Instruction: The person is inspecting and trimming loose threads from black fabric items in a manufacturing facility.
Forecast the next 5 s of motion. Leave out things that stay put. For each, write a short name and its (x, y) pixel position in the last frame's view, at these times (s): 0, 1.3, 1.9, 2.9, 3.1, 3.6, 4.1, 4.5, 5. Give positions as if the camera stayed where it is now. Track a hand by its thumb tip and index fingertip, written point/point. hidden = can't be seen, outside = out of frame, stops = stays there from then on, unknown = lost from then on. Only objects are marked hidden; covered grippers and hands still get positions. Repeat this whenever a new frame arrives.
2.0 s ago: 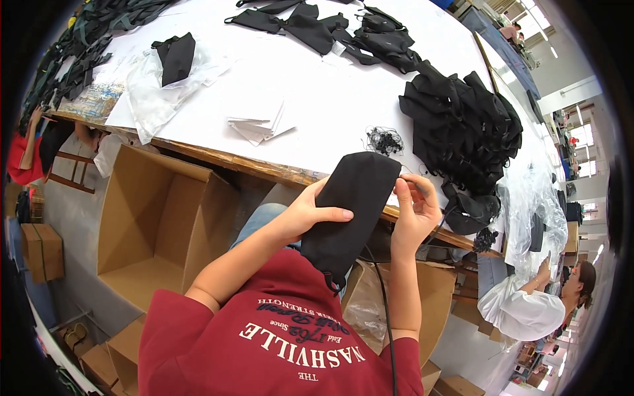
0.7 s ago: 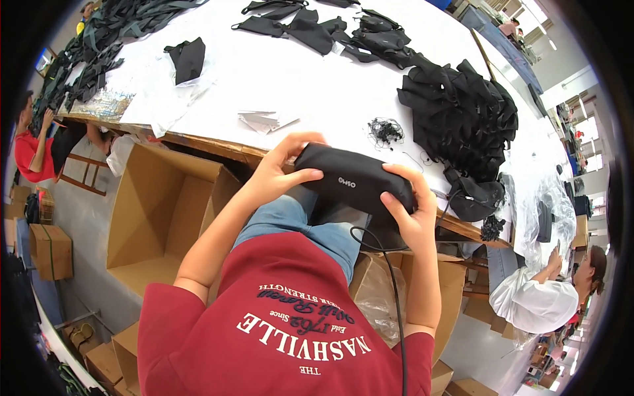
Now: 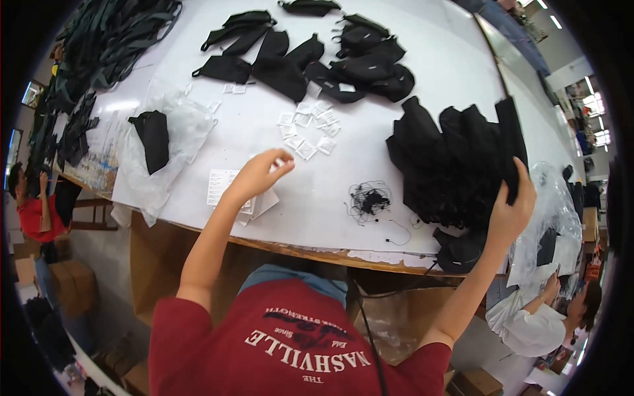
black zip pouch: (511, 144) (511, 156) stops
black zip pouch: (332, 84) (332, 84) (332, 84) (332, 84) (332, 84) (329, 137) (313, 171) (321, 183) (318, 191)
black zip pouch: hidden hidden hidden hidden hidden (321, 90) (312, 146) stops
black zip pouch: (363, 68) (363, 68) (363, 68) (363, 68) (365, 71) (343, 86) (330, 118) stops
folded paper hang tag with string: hidden (220, 183) (293, 198) (324, 173) (342, 159) (347, 179) (327, 208) (322, 215) hidden
left hand: (291, 169)/(289, 163) (225, 189)/(219, 179) (304, 200)/(309, 190) (340, 125)/(337, 122) (357, 80)/(331, 64) (328, 105)/(305, 105) (273, 165)/(278, 146) (297, 200)/(291, 195) (310, 213)/(316, 210)
right hand: (504, 183)/(514, 163) (374, 209)/(377, 209) (322, 197)/(326, 191) (341, 159)/(339, 166) (359, 158)/(357, 162) (359, 183)/(358, 187) (337, 206)/(338, 207) (327, 213)/(329, 213) (319, 220)/(321, 216)

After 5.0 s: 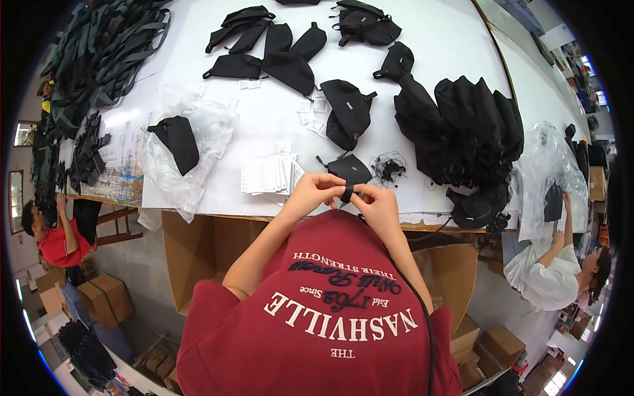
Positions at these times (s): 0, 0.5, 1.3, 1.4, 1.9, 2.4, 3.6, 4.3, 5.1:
black zip pouch: (349, 171) (341, 177) hidden hidden hidden (349, 185) (365, 171) (348, 190) (360, 193)
folded paper hang tag with string: hidden hidden (348, 209) (348, 209) (355, 210) (360, 208) (371, 200) (381, 173) (459, 174)
left hand: (342, 190)/(347, 187) (329, 176)/(329, 177) (354, 193)/(354, 192) (354, 193)/(353, 191) (349, 194)/(349, 189) (340, 186)/(336, 180) (351, 183)/(345, 178) (345, 181)/(353, 186) (341, 195)/(338, 189)
right hand: (350, 195)/(352, 192) (361, 187)/(361, 181) (364, 188)/(366, 188) (364, 189)/(366, 189) (369, 192)/(372, 190) (382, 181)/(382, 181) (385, 186)/(392, 179) (378, 178)/(383, 169) (465, 177)/(453, 176)

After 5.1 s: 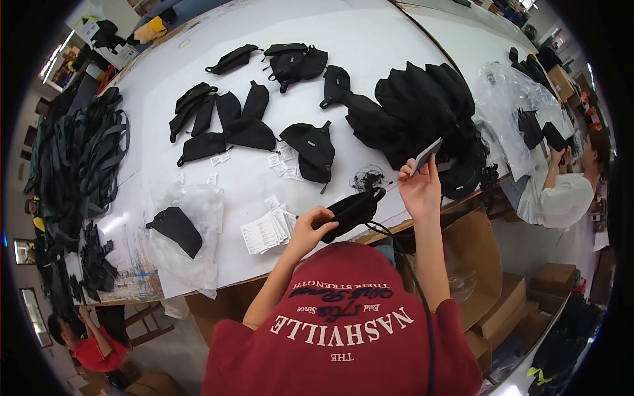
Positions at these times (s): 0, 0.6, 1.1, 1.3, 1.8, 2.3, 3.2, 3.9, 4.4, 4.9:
black zip pouch: (349, 214) (346, 219) (343, 223) (343, 222) (341, 232) (328, 218) (305, 190) (333, 218) (297, 199) (322, 202)
folded paper hang tag with string: (426, 155) (418, 164) (386, 164) (388, 163) hidden hidden hidden hidden hidden hidden
left hand: (335, 223)/(331, 219) (335, 232)/(329, 228) (336, 241)/(328, 235) (331, 237)/(324, 231) (331, 236)/(328, 231) (283, 169)/(281, 166) (283, 184)/(289, 176) (331, 199)/(332, 191) (283, 172)/(294, 171) (288, 202)/(288, 186)
right hand: (433, 155)/(421, 160) (425, 164)/(410, 171) (393, 164)/(378, 165) (395, 161)/(390, 165) (338, 227)/(349, 228) (345, 231)/(348, 224) (352, 195)/(343, 188) (354, 177)/(359, 175) (329, 246)/(334, 241) (347, 217)/(336, 205)

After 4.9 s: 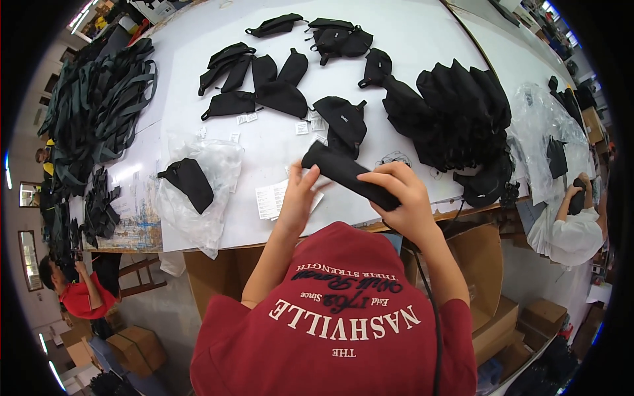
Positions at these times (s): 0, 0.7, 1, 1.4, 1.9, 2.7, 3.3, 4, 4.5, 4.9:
black zip pouch: (349, 175) (452, 93) (486, 98) (498, 99) stops
black zip pouch: (340, 146) (340, 146) (340, 146) (340, 146) (340, 146) (340, 146) (340, 146) (340, 146) (342, 143) (368, 162)
folded paper hang tag with string: hidden hidden (273, 199) (273, 199) (268, 201) (337, 198) (346, 211) (349, 218) (376, 184) (386, 198)
left hand: (314, 168)/(316, 153) (296, 184)/(292, 165) (282, 198)/(252, 186) (276, 200)/(246, 196) (273, 203)/(249, 198) (351, 203)/(348, 183) (353, 207)/(354, 201) (351, 185)/(351, 189) (361, 164)/(357, 160) (368, 179)/(372, 173)
right hand: (373, 195)/(365, 178) (467, 107)/(470, 94) (473, 102)/(478, 90) (385, 184)/(388, 181) (381, 182)/(383, 183) (372, 194)/(374, 193) (368, 200)/(373, 195) (365, 200)/(364, 204) (384, 188)/(383, 191) (381, 184)/(380, 183)

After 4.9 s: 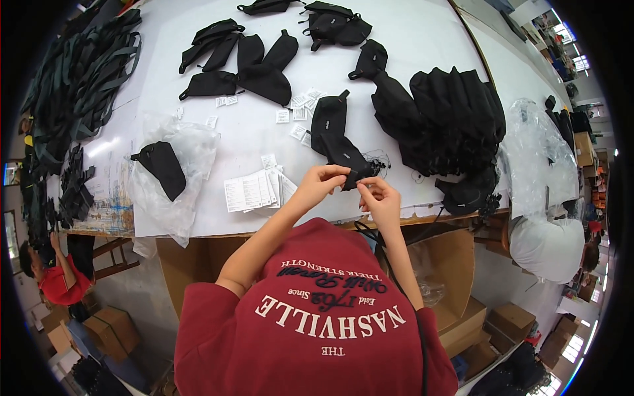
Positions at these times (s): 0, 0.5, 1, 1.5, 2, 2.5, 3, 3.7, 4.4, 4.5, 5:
black zip pouch: (349, 161) (334, 177) (344, 224) (335, 205) (337, 207) (341, 212) (341, 213) (331, 203) (338, 196) (344, 191) (334, 181)
folded paper hang tag with string: (364, 201) (339, 216) (345, 217) (342, 215) (343, 217) (342, 222) (341, 224) (352, 220) (351, 203) (345, 206) (383, 206)
left hand: (347, 179)/(351, 173) (329, 192)/(327, 190) (334, 213)/(334, 210) (337, 217)/(339, 215) (340, 220)/(340, 220) (341, 221)/(341, 219) (341, 223)/(341, 222) (323, 214)/(323, 200) (330, 204)/(326, 196) (332, 203)/(326, 198) (326, 189)/(320, 186)
right hand: (359, 186)/(358, 185) (341, 204)/(344, 202) (363, 215)/(363, 211) (357, 213)/(358, 206) (353, 215)/(359, 209) (352, 218)/(360, 213) (351, 220)/(360, 211) (366, 207)/(367, 200) (386, 202)/(386, 196) (378, 202)/(384, 190) (378, 202)/(387, 174)

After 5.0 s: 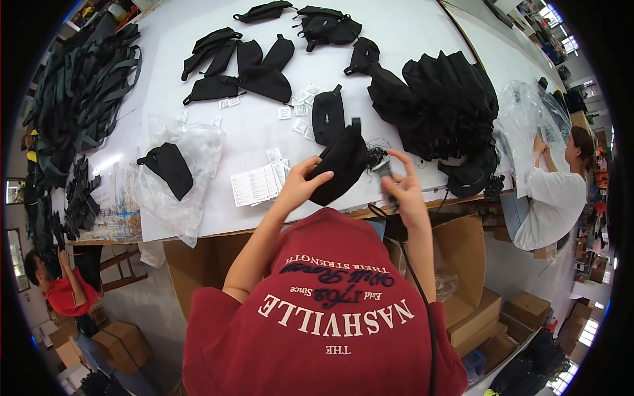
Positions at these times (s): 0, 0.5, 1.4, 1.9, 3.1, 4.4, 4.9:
black zip pouch: (339, 165) (350, 213) (357, 202) (347, 189) (341, 172) (310, 156) (310, 160)
folded paper hang tag with string: (389, 185) (430, 146) hidden hidden hidden hidden hidden
left hand: (332, 174)/(326, 173) (331, 231)/(324, 218) (340, 202)/(340, 194) (311, 138)/(303, 131) (338, 162)/(338, 149) unknown
right hand: (383, 180)/(390, 154) (437, 149)/(424, 156) (353, 194)/(363, 194) (359, 197)/(373, 195) (349, 182)/(355, 179) (365, 212)/(359, 183) (369, 196)/(361, 171)

